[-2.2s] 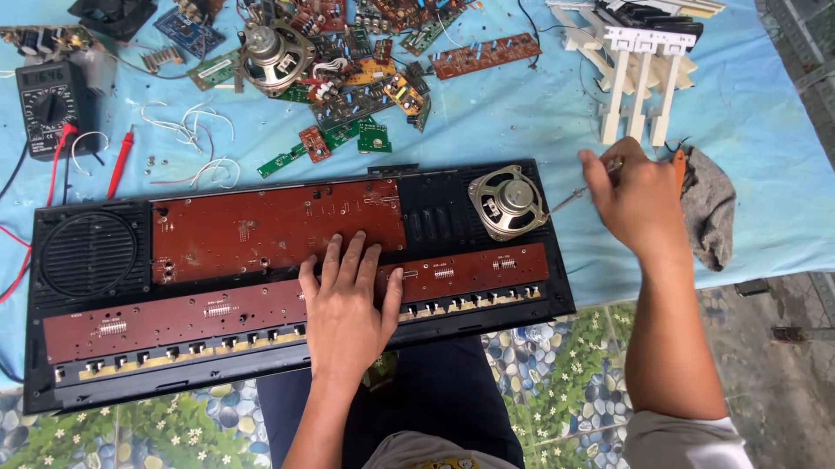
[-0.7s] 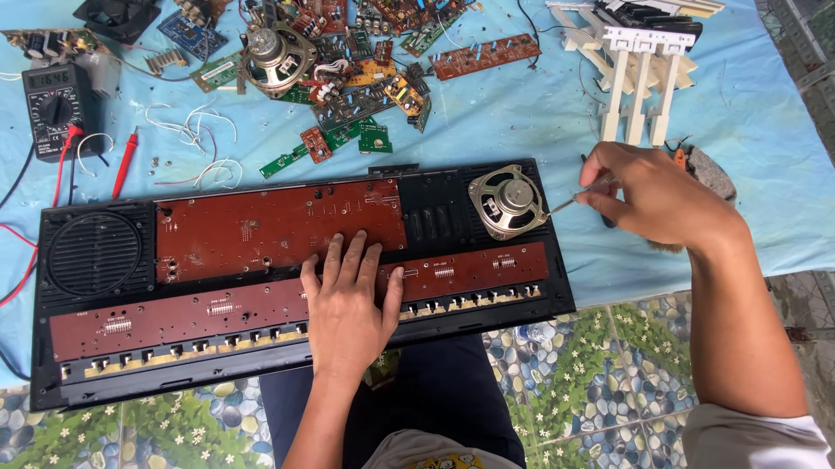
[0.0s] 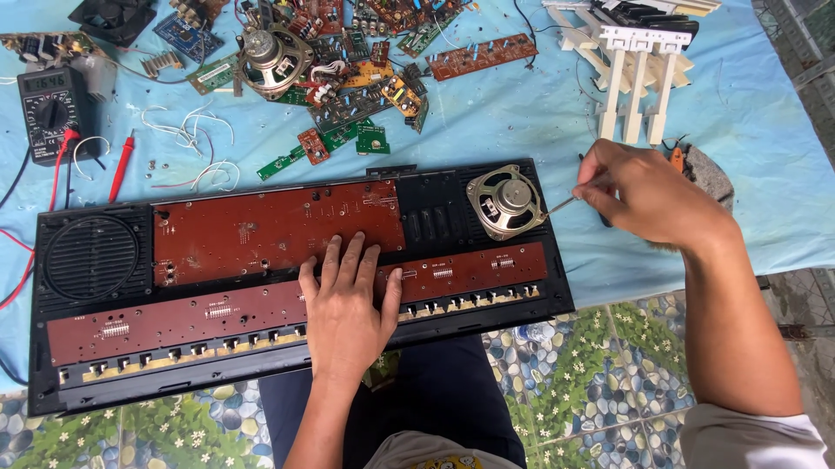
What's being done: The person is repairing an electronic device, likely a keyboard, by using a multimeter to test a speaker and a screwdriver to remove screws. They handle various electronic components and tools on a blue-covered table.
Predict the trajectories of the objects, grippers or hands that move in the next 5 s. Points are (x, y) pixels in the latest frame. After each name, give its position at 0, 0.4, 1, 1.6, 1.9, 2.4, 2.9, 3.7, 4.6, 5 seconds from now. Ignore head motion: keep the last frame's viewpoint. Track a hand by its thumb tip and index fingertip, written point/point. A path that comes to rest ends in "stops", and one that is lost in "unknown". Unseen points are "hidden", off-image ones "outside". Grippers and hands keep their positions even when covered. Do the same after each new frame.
clear-handled screwdriver: (582, 194) (581, 197) (579, 195) (580, 195) (580, 194) (605, 168) (559, 209) (531, 112) (585, 140) (552, 220)
small metal screw: (545, 215) (544, 215) (544, 215) (544, 214) (544, 215) (505, 123) stops
right hand: (580, 192)/(586, 187) (583, 199)/(585, 197) (587, 204)/(586, 187) (585, 201)/(587, 190) (584, 195)/(592, 180) (602, 177)/(617, 153) (543, 220)/(542, 200) (517, 121)/(519, 119) (576, 131)/(570, 138) (541, 210)/(569, 180)

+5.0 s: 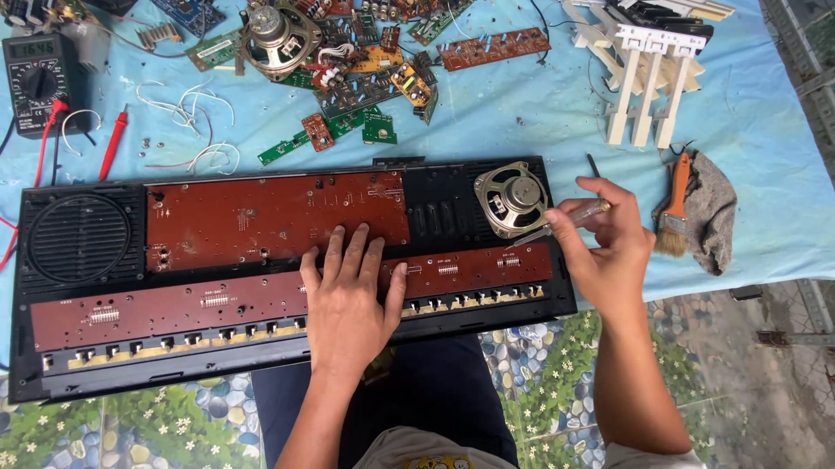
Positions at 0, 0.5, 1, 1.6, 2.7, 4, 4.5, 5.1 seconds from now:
clear-handled screwdriver: (564, 221) (552, 219) (551, 221) (533, 226) (529, 202) (535, 202) (534, 207) (537, 213)
right hand: (553, 211)/(584, 182) (540, 209)/(561, 192) (540, 211)/(562, 193) (558, 210)/(529, 240) (533, 173)/(540, 221) (522, 205)/(548, 198) (533, 227)/(530, 222) (539, 226)/(538, 223)

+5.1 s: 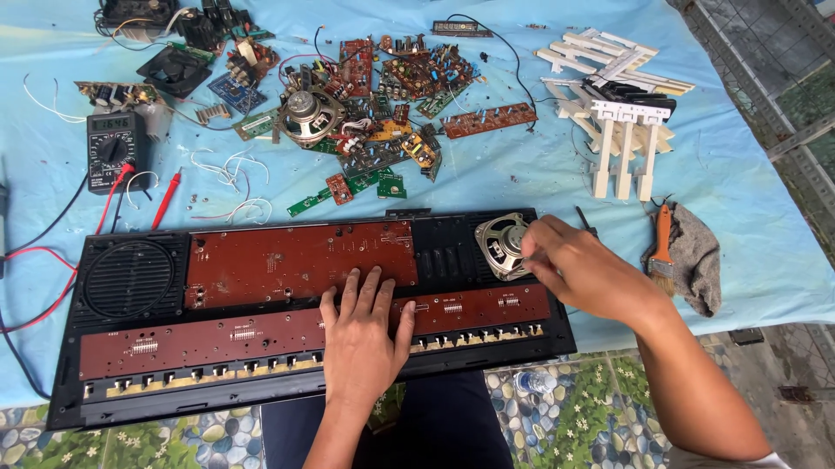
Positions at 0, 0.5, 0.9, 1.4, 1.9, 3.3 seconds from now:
clear-handled screwdriver: (528, 253) (530, 257) (528, 252) (529, 259) (532, 253) (509, 264)
right hand: (531, 264)/(530, 262) (523, 268)/(533, 257) (523, 256)/(537, 247) (531, 272)/(529, 262) (528, 259)/(540, 248) (504, 274)/(509, 268)

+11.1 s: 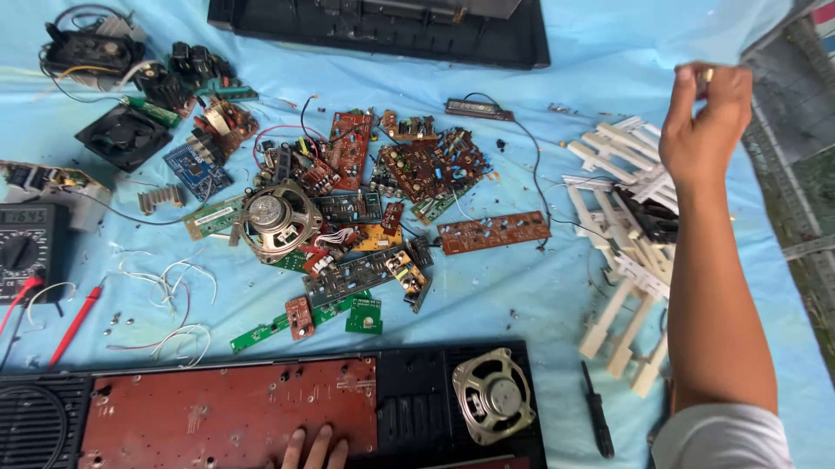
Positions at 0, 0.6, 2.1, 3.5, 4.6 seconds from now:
clear-handled screwdriver: (705, 78) (641, 400) (496, 365) (501, 391) (498, 411)
left hand: (347, 459)/(344, 439) outside/(332, 446) outside/(340, 436) outside/(350, 463) outside
right hand: (692, 72)/(686, 87) (639, 390)/(657, 372) (492, 355)/(503, 340) (500, 379)/(513, 363) (500, 399)/(512, 385)

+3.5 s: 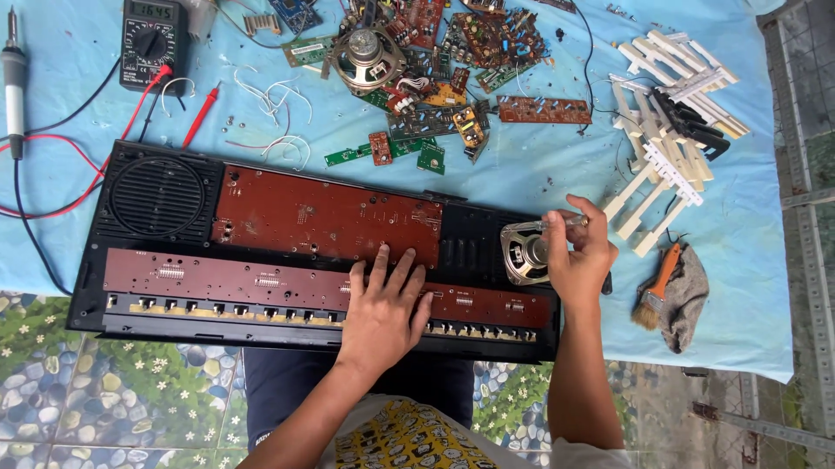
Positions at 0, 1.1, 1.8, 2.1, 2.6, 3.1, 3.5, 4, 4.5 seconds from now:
right hand: (555, 214)/(568, 201) (554, 226)/(567, 214) (557, 220)/(570, 209) (557, 219)/(572, 210) (552, 214)/(567, 212) (537, 222)/(555, 223) (535, 224)/(545, 219) (531, 231)/(541, 220) (538, 218)/(554, 208)

